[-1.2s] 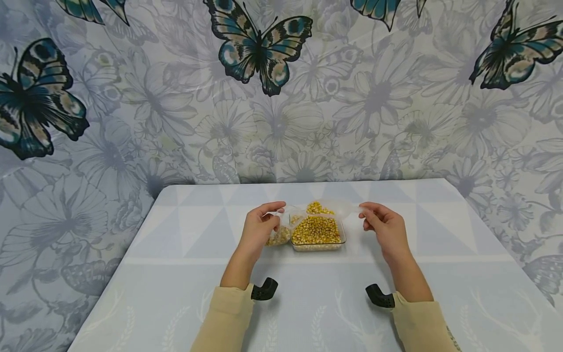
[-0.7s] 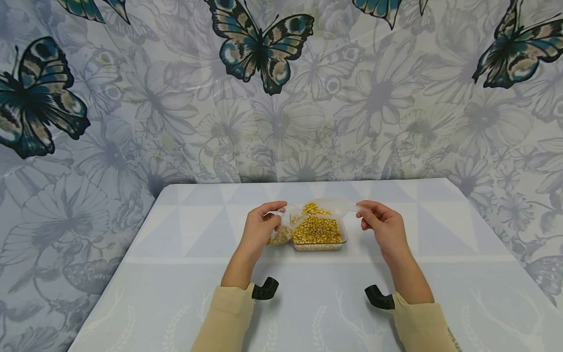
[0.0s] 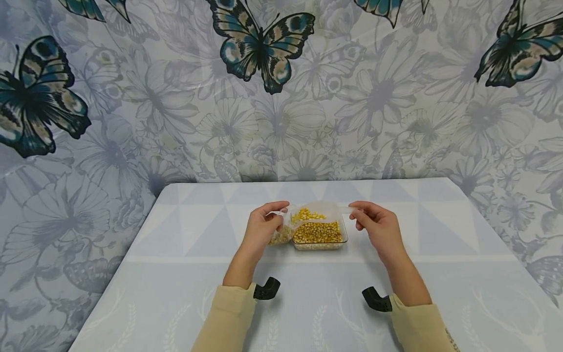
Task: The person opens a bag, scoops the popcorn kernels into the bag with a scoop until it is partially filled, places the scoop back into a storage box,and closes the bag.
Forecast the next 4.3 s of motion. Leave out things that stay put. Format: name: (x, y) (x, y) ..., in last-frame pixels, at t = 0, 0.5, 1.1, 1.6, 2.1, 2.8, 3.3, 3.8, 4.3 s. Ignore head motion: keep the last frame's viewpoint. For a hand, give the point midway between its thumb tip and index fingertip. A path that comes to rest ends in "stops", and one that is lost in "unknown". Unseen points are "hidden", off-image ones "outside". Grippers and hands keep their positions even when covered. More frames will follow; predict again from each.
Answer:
translucent plastic scoop: (319, 211) (319, 212) (315, 212) (315, 212) (316, 211) (331, 207) (333, 214) (338, 220) (336, 221)
right hand: (353, 209) (351, 208) (346, 209) (346, 209) (348, 208) (361, 203) (363, 208) (364, 212) (360, 214)

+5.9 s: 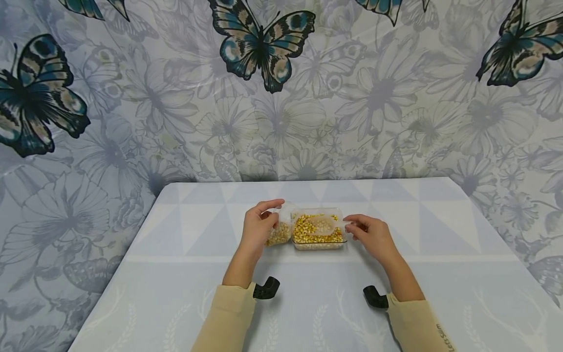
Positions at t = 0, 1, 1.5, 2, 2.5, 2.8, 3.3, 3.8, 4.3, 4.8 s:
translucent plastic scoop: (325, 225) (327, 224) (326, 224) (328, 220) (329, 215) (332, 211) (330, 208) (322, 211) stops
right hand: (346, 225) (349, 223) (352, 221) (358, 218) (361, 214) (364, 210) (363, 208) (355, 209) stops

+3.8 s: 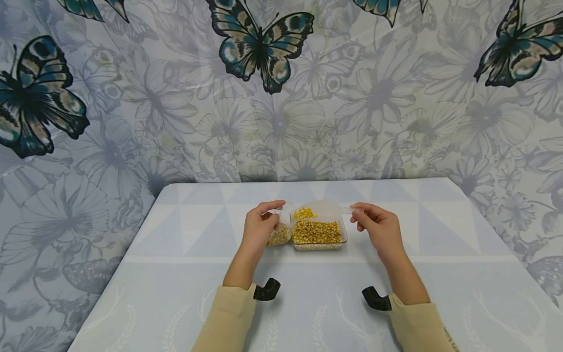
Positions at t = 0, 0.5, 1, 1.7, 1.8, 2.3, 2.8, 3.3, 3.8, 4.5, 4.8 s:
translucent plastic scoop: (321, 211) (318, 211) (318, 211) (318, 210) (318, 210) (320, 209) (336, 209) (338, 216) (337, 219) (332, 223) (328, 225)
right hand: (354, 210) (351, 209) (351, 208) (350, 207) (350, 208) (353, 206) (367, 202) (363, 206) (359, 210) (353, 220) (351, 224)

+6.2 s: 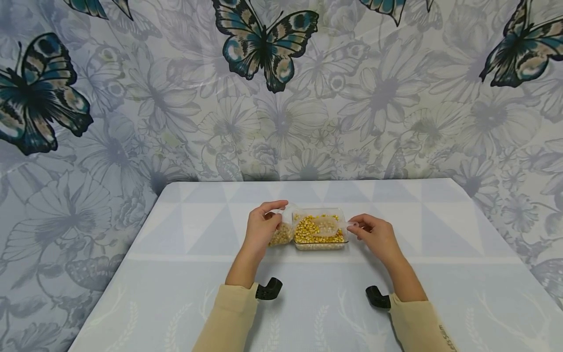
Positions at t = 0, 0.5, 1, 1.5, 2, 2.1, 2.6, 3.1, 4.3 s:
translucent plastic scoop: (327, 226) (327, 226) (327, 225) (328, 221) (332, 214) (333, 212) (333, 207) (326, 209) (320, 212)
right hand: (350, 227) (350, 225) (353, 223) (357, 220) (363, 215) (364, 214) (366, 208) (360, 209) (352, 209)

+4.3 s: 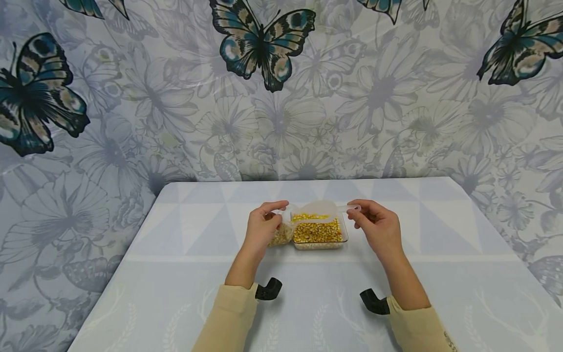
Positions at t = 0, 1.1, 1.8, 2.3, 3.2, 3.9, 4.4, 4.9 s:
translucent plastic scoop: (318, 211) (321, 210) (335, 208) (337, 217) (329, 224) (324, 226) stops
right hand: (350, 208) (352, 206) (367, 202) (364, 208) (352, 220) (346, 228) stops

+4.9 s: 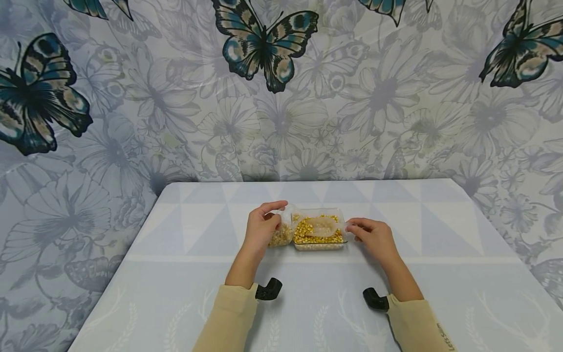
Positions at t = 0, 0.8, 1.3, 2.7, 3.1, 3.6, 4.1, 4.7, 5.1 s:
translucent plastic scoop: (325, 227) (323, 223) (324, 221) (325, 208) (319, 211) stops
right hand: (348, 225) (351, 224) (355, 221) (359, 209) (351, 211) (351, 210) stops

